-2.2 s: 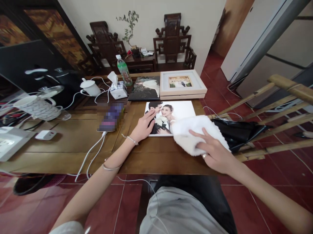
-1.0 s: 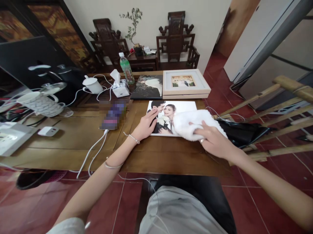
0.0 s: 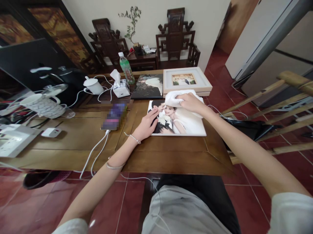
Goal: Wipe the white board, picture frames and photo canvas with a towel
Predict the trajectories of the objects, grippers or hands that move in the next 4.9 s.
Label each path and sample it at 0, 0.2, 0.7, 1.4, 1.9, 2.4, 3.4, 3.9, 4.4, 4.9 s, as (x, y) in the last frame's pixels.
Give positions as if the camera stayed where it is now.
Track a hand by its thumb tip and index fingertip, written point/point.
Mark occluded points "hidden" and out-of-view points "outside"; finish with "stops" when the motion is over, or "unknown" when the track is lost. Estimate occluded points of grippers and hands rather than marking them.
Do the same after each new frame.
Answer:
white towel: (182, 98) (185, 109) (183, 124) (178, 100) (184, 134) (172, 103) (174, 101) (165, 101) (196, 109) (195, 120)
left hand: (158, 119)/(161, 111) (158, 119)/(162, 111) (157, 118)/(161, 109) (156, 118)/(160, 109) (156, 118)/(160, 109) (152, 112)/(155, 102) (159, 117)/(162, 111) stops
right hand: (182, 103)/(174, 105) (185, 121)/(173, 121) (185, 137)/(170, 135) (174, 108)/(167, 110) (186, 150)/(169, 147) (168, 114)/(159, 113) (171, 107)/(163, 109) (165, 103)/(160, 106) (204, 119)/(194, 120) (204, 131)/(192, 132)

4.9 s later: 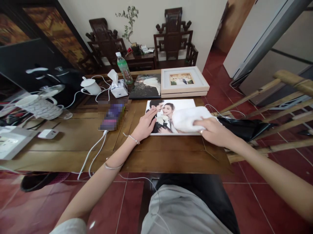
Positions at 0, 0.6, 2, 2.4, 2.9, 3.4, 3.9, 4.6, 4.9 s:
white towel: (193, 120) (187, 99) (179, 107) (183, 132) (171, 103) (185, 124) (162, 100) (193, 126) (178, 111)
left hand: (157, 119)/(160, 111) (157, 119)/(160, 111) (157, 119)/(160, 110) (156, 119)/(159, 111) (150, 111)/(154, 104) (158, 118)/(160, 111) (157, 119)/(161, 113) (154, 114)/(157, 107) (137, 107)/(140, 99)
right hand: (202, 130)/(189, 131) (189, 105)/(180, 105) (176, 118)/(167, 117) (184, 146)/(172, 149) (165, 113)/(157, 112) (186, 136)/(175, 137) (155, 106)/(151, 109) (194, 144)/(182, 142) (171, 121)/(162, 117)

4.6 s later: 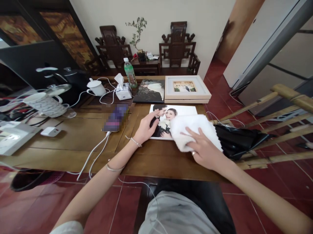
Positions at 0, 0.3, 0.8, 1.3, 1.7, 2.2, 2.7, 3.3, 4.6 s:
white towel: (195, 132) (180, 117) (159, 113) (178, 79) (242, 64) (227, 104) (243, 128) (246, 120) (195, 126)
white wedding photo board with yellow stand: (174, 122) (174, 122) (175, 123) (178, 104) (195, 98) (173, 119) (172, 125) (170, 126) (174, 122)
left hand: (158, 119)/(160, 111) (143, 111)/(145, 103) (123, 114)/(127, 105) (145, 110)/(145, 107) (157, 116)/(164, 118) (146, 110)/(151, 112) (148, 114)/(153, 114) (150, 114)/(153, 115) (160, 128)/(153, 112)
right hand: (195, 150)/(183, 148) (174, 127)/(164, 122) (152, 143)/(144, 126) (183, 112)/(175, 102) (219, 97)/(239, 80) (238, 102)/(230, 99) (257, 105)/(265, 121) (244, 97)/(268, 109) (199, 139)/(182, 137)

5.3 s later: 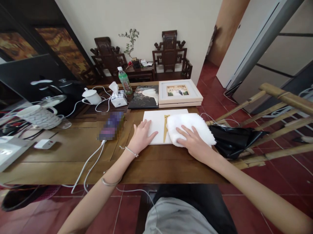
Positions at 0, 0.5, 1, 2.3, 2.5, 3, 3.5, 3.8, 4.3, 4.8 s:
white towel: (189, 129) (188, 120) (192, 133) (194, 142) (189, 129) (188, 123) (189, 131) (178, 114) (178, 141) (171, 114)
left hand: (155, 132)/(151, 121) (154, 130)/(154, 120) (151, 128)/(153, 121) stops
right hand: (192, 142)/(176, 142) (192, 132)/(177, 130) (193, 146)/(181, 148) (202, 160)/(183, 159) (195, 142)/(177, 139) (190, 136)/(177, 135) (195, 144)/(177, 141) (175, 123)/(163, 118) (173, 156)/(163, 157) (169, 123)/(157, 123)

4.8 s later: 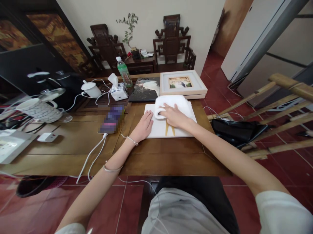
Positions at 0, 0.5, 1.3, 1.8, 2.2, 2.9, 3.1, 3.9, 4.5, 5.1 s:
white towel: (173, 107) (177, 136) (174, 124) (172, 112) (165, 129) (159, 105) (156, 103) (201, 132) (190, 103) (201, 134)
left hand: (153, 121)/(155, 113) (152, 121)/(154, 113) (152, 121)/(154, 113) (152, 119)/(154, 113) (143, 111)/(147, 105) (153, 120)/(157, 114) (153, 121)/(156, 114) stops
right hand: (172, 117)/(159, 116) (171, 151)/(161, 151) (166, 137)/(159, 136) (165, 121)/(157, 118) (159, 142)/(152, 145) (149, 110)/(147, 112) (148, 108)/(147, 110) (207, 149)/(193, 152) (190, 112)/(178, 111) (207, 150)/(193, 154)

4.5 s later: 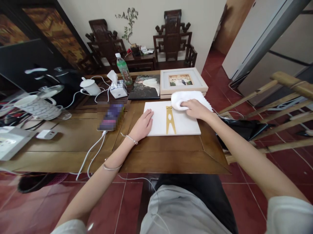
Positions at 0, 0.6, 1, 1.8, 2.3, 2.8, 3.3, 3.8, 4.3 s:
white towel: (190, 101) (201, 133) (191, 105) (194, 114) (194, 116) (195, 120) (191, 109) (198, 124) (192, 108)
right hand: (190, 111)/(178, 109) (207, 149)/(193, 153) (191, 115)/(179, 113) (195, 125)/(182, 124) (196, 130)/(183, 130) (196, 134)/(183, 134) (188, 120)/(178, 118) (197, 136)/(188, 138) (188, 118)/(180, 118)

